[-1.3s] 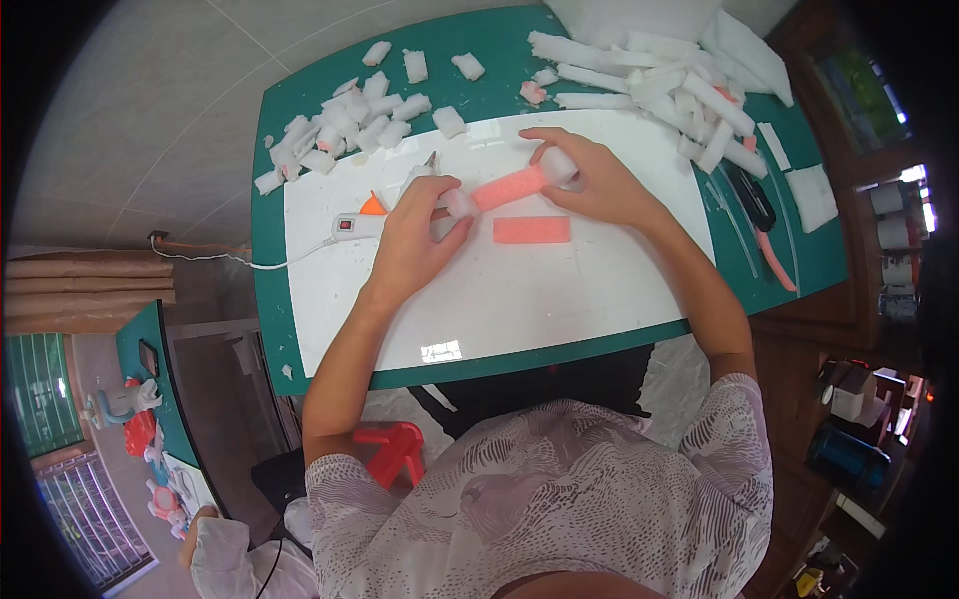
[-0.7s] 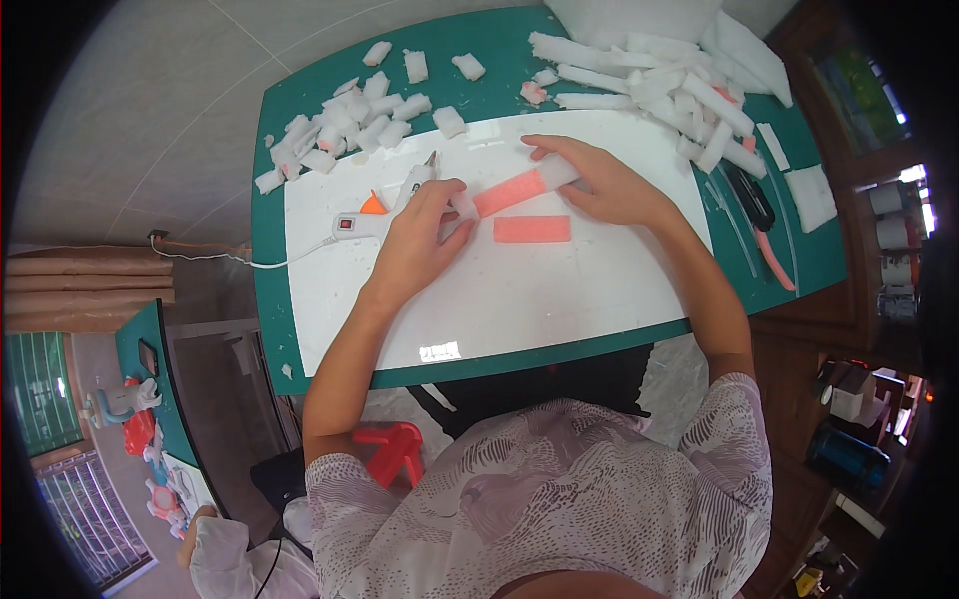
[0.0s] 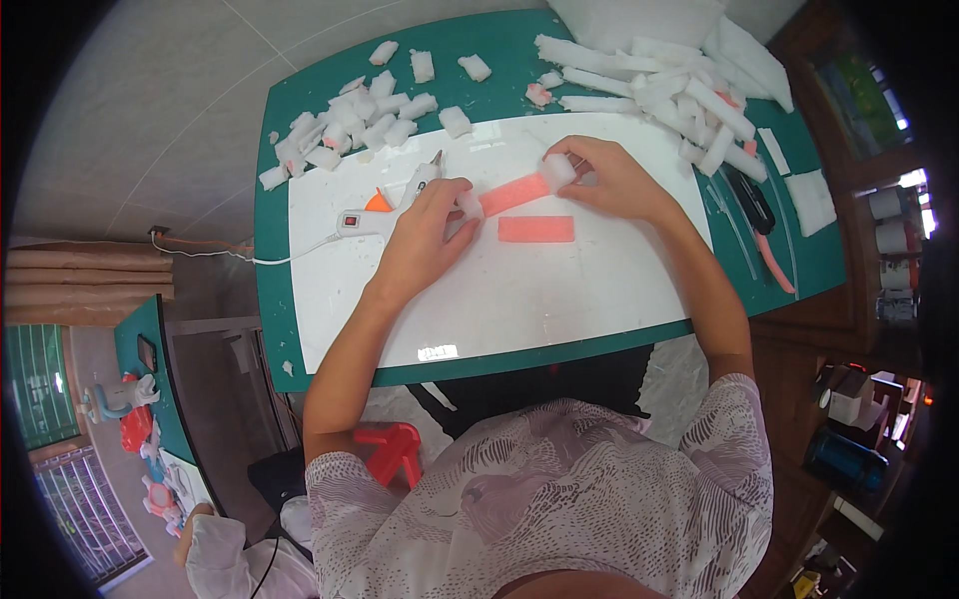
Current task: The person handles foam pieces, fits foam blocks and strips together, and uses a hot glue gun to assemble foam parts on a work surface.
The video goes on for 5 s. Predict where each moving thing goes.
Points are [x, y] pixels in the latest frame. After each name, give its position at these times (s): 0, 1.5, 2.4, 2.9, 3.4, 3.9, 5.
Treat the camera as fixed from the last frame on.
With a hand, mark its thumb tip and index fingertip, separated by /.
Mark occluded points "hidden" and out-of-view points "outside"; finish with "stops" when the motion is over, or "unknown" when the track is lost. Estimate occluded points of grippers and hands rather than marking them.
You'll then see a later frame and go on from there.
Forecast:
right hand: [566, 192]/[554, 161] [591, 135]/[583, 141] [581, 133]/[582, 133] [585, 136]/[582, 139] [589, 135]/[582, 140] [588, 138]/[580, 140] [600, 122]/[595, 126]

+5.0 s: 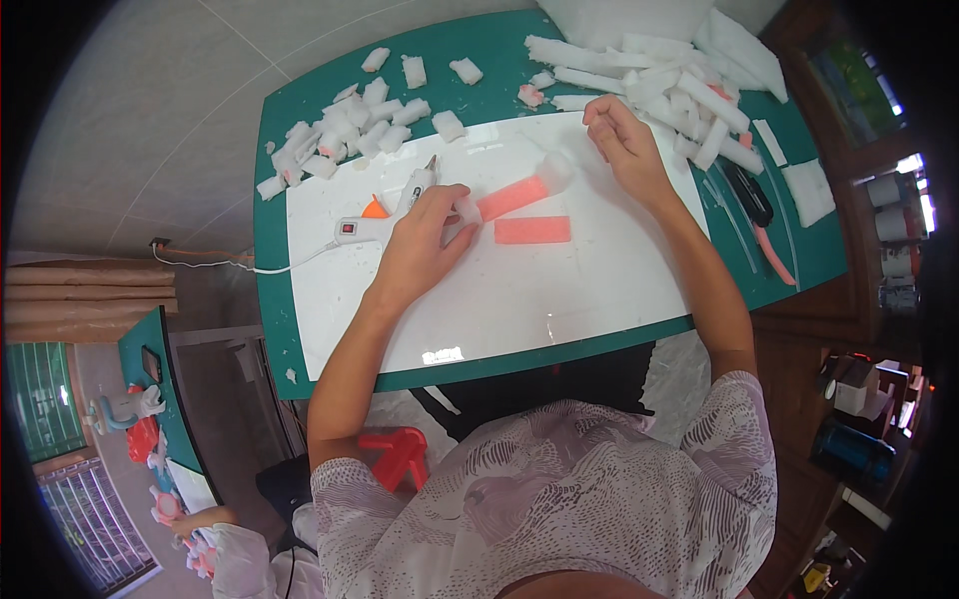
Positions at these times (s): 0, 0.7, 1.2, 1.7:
right hand: [592, 120]/[587, 124] [600, 109]/[592, 126] [597, 110]/[590, 116] [608, 104]/[596, 112]

